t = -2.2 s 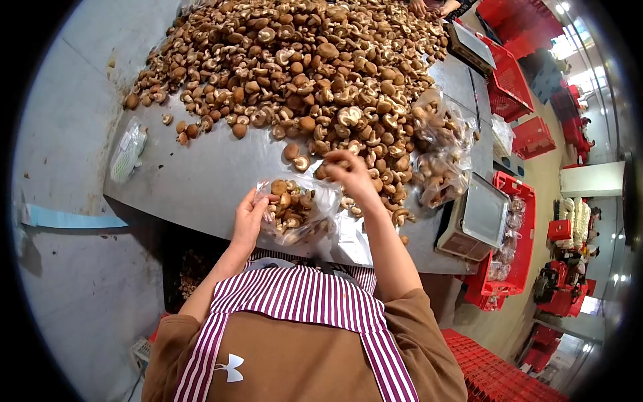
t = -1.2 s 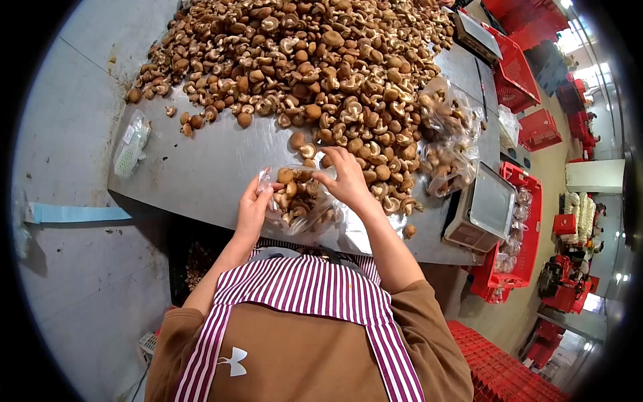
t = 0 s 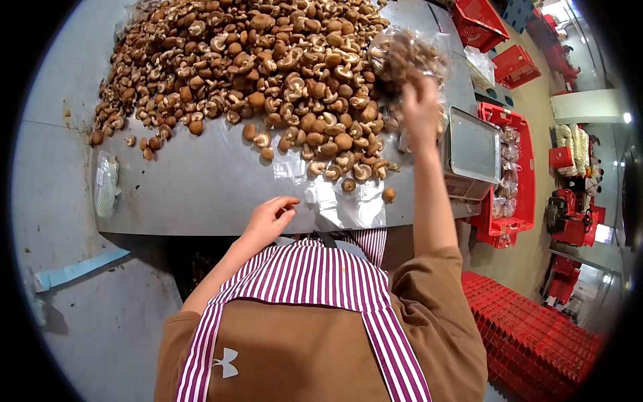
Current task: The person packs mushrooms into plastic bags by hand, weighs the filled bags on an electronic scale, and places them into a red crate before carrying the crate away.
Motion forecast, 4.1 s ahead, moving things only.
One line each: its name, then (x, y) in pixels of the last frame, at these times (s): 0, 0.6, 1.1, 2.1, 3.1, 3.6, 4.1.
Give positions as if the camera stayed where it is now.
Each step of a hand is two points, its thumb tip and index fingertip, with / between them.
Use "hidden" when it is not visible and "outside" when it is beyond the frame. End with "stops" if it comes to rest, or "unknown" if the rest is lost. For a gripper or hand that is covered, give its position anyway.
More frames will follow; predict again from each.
clear plastic bag with white label: hidden (335, 201) (325, 200) (291, 167) (268, 196) (265, 203) (272, 202)
left hand: (292, 212)/(296, 202) (311, 212)/(317, 200) (301, 211)/(309, 198) (263, 178)/(270, 180) (234, 208)/(228, 208) (233, 194)/(233, 190) (245, 211)/(246, 196)
right hand: (406, 86)/(407, 77) (345, 197)/(347, 197) (335, 194)/(340, 192) (303, 185)/(304, 182) (303, 161)/(301, 165) (300, 193)/(296, 184) (293, 194)/(288, 197)

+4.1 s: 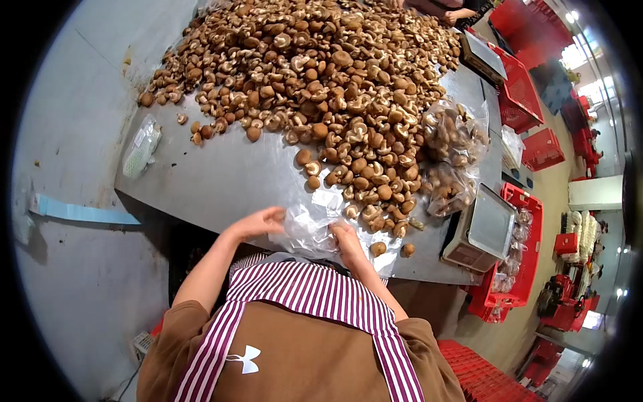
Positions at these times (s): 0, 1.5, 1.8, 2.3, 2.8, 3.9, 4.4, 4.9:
clear plastic bag with white label: (309, 227) (302, 221) (303, 218) (301, 219) (302, 219) (301, 225) (311, 220) (304, 211)
brown shiitake mushroom: hidden hidden hidden (334, 121) (322, 129) hidden hidden hidden
left hand: (283, 228)/(285, 214) (330, 127)/(329, 113) (324, 121)/(318, 120) (342, 126)/(331, 114) (318, 124)/(330, 124) (179, 250)/(178, 245) (283, 223)/(285, 200) (261, 213)/(260, 201)
right hand: (332, 226)/(327, 227) (324, 221)/(321, 228) (325, 219)/(322, 226) (324, 221)/(322, 229) (325, 219)/(324, 228) (327, 219)/(324, 225) (344, 202)/(334, 199) (347, 191)/(339, 184)

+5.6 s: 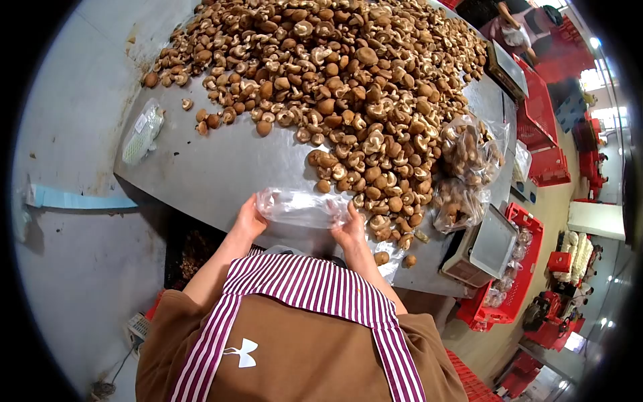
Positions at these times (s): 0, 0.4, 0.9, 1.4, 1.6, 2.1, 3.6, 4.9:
clear plastic bag with white label: (303, 209) (325, 171) (329, 177) (336, 182) (337, 179) (333, 171) (320, 200) (321, 198)
left hand: (255, 196)/(269, 192) (320, 105)/(314, 116) (330, 108)/(320, 115) (339, 110)/(333, 123) (355, 116)/(346, 126) (337, 146)/(338, 140) (287, 197)/(290, 198) (278, 201)/(286, 203)
right hand: (350, 202)/(339, 198) (371, 177)/(356, 177) (378, 159)/(377, 167) (388, 155)/(393, 156) (376, 147)/(385, 151) (361, 157)/(372, 142) (361, 215)/(373, 202) (372, 205)/(369, 196)

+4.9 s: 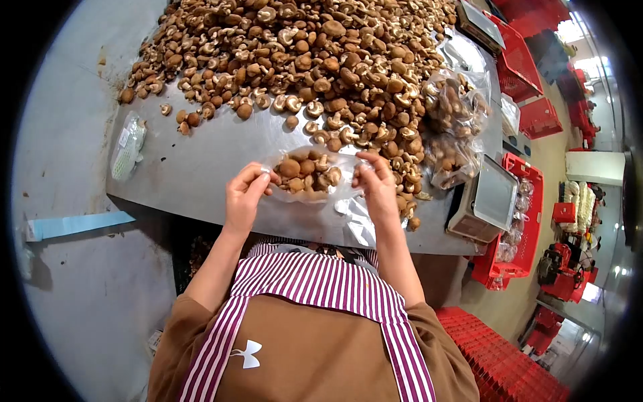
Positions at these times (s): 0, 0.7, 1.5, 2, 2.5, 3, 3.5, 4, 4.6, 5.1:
clear plastic bag with white label: (311, 173) (361, 187) (493, 197) (493, 197) (493, 197) (501, 203) (497, 198) (515, 207) (517, 210) (531, 217)
left hand: (265, 175)/(273, 176) (372, 217)/(378, 216) (515, 213)/(514, 201) (478, 212)/(476, 211) (484, 225)/(485, 223) (519, 208)/(524, 204) (509, 212)/(514, 204) (521, 186)/(523, 165) (521, 192)/(519, 190) (540, 218)/(538, 214)
right hand: (362, 165)/(357, 156) (474, 190)/(471, 180) (531, 238)/(535, 231) (514, 255)/(515, 250) (517, 245)/(529, 240) (533, 224)/(531, 224) (530, 217)/(529, 216) (541, 213)/(540, 205) (528, 217)/(526, 217) (537, 214)/(532, 205)

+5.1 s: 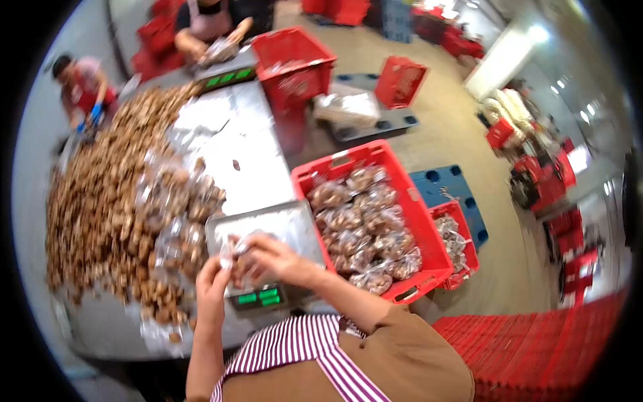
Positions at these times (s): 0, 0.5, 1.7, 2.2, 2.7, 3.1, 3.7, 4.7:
clear plastic bag with white label: (246, 266) (254, 257) (258, 256) (354, 254) (363, 267) (354, 267) (362, 272) (362, 272)
clear plastic bag of mushrooms: (181, 251) (181, 251) (181, 251) (181, 251) (181, 251) (183, 252) (146, 278) (246, 260)
left hand: (228, 269)/(235, 260) (231, 257)/(228, 253) (271, 259)/(265, 229) (286, 300)/(290, 277) (190, 287)/(183, 274) (168, 269)/(157, 263) (138, 227)/(149, 227) (199, 267)/(199, 253)
right hand: (254, 254)/(241, 246) (271, 263)/(274, 254) (269, 267)/(273, 248) (378, 245)/(370, 236) (386, 245)/(383, 238) (365, 235)/(362, 230) (344, 243)/(339, 239) (259, 287)/(260, 248)

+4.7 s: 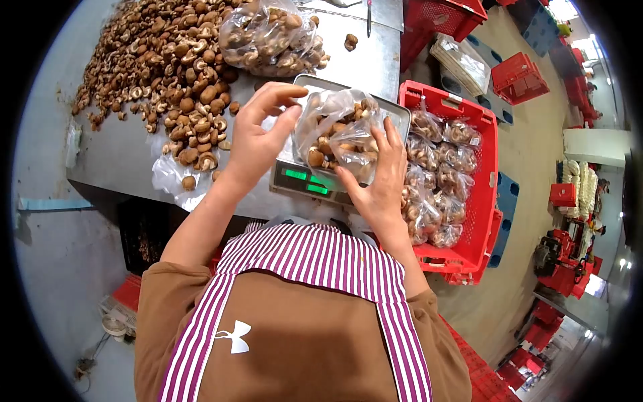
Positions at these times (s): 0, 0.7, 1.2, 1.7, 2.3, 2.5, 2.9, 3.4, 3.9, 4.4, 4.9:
clear plastic bag of mushrooms: (339, 134) (348, 134) (349, 128) (349, 128) (349, 127) (352, 127) (350, 126) (351, 126) (348, 128) (352, 138) (348, 145)
left hand: (294, 109)/(304, 92) (329, 142)/(333, 121) (361, 167)/(380, 138) (364, 162)/(377, 142) (366, 165)/(379, 149) (364, 175)/(378, 153) (367, 177)/(377, 146) (367, 170)/(378, 142) (369, 147)/(375, 127) (354, 120)/(346, 98) (231, 53)/(208, 54)
right hand: (343, 169)/(377, 128) (392, 171)/(388, 164) (390, 171)/(386, 166) (386, 170)/(382, 165) (393, 168)/(386, 165) (389, 167)/(382, 162) (385, 163)/(380, 158) (389, 167)/(384, 161) (386, 166)/(379, 164) (396, 167)/(389, 169) (405, 166)/(398, 163)

